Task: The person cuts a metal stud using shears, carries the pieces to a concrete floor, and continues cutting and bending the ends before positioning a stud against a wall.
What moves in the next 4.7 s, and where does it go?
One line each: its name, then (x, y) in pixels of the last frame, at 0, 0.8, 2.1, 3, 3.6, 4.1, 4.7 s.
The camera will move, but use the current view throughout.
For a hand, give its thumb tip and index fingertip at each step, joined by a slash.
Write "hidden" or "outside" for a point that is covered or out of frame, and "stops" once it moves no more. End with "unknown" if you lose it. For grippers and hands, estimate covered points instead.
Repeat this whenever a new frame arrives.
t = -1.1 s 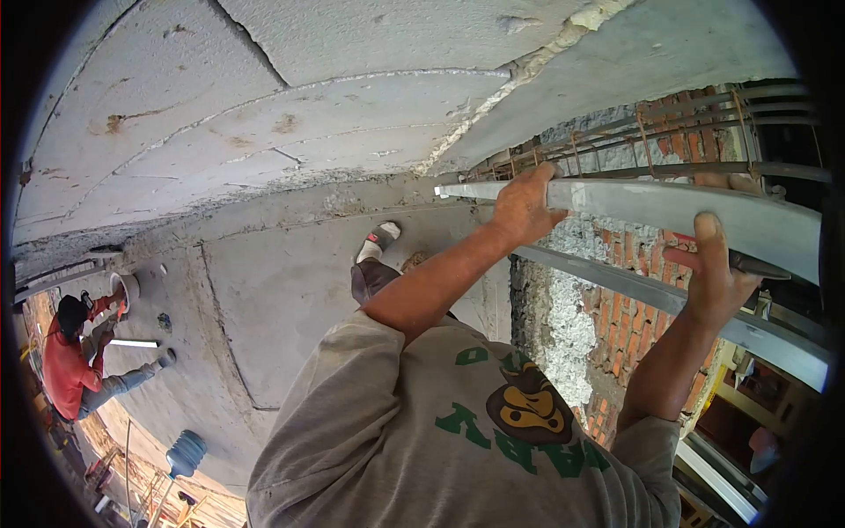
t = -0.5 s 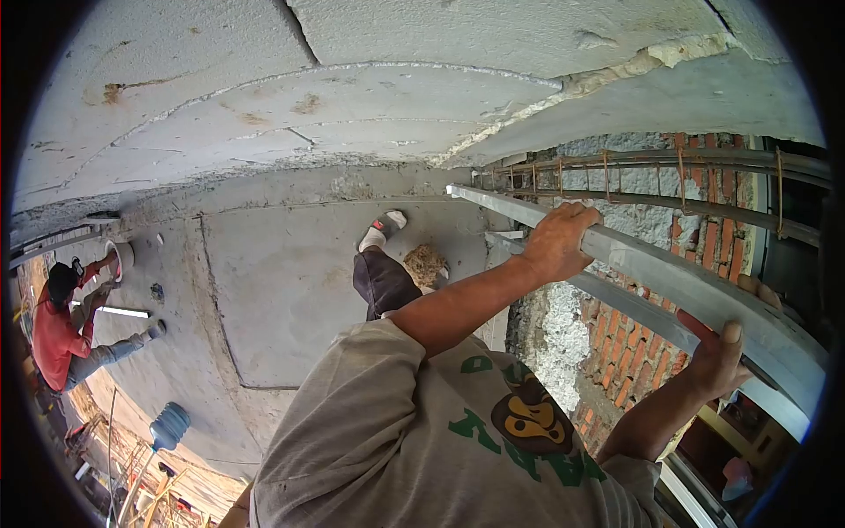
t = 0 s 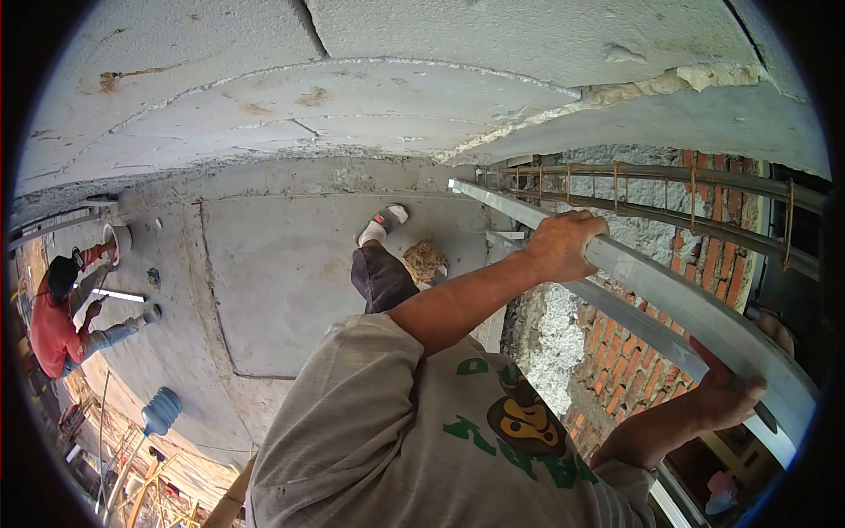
long silver metal stud: (618, 261) (630, 238) (616, 218) (607, 226) (525, 270) (301, 242) (181, 256)
red-handled metal shears: (716, 366) hidden (756, 300) (746, 312) (746, 400) (631, 223) (118, 204)
left hand: (592, 268)/(599, 238) (603, 249)/(604, 217) (598, 232)/(599, 204) (588, 233)/(583, 195) (529, 258)/(526, 218) (350, 246)/(337, 200) (240, 260)/(225, 220)
right hand: (765, 384)/(778, 330) (807, 348)/(813, 299) (823, 286)/(820, 255) (819, 312)/(815, 271) unknown

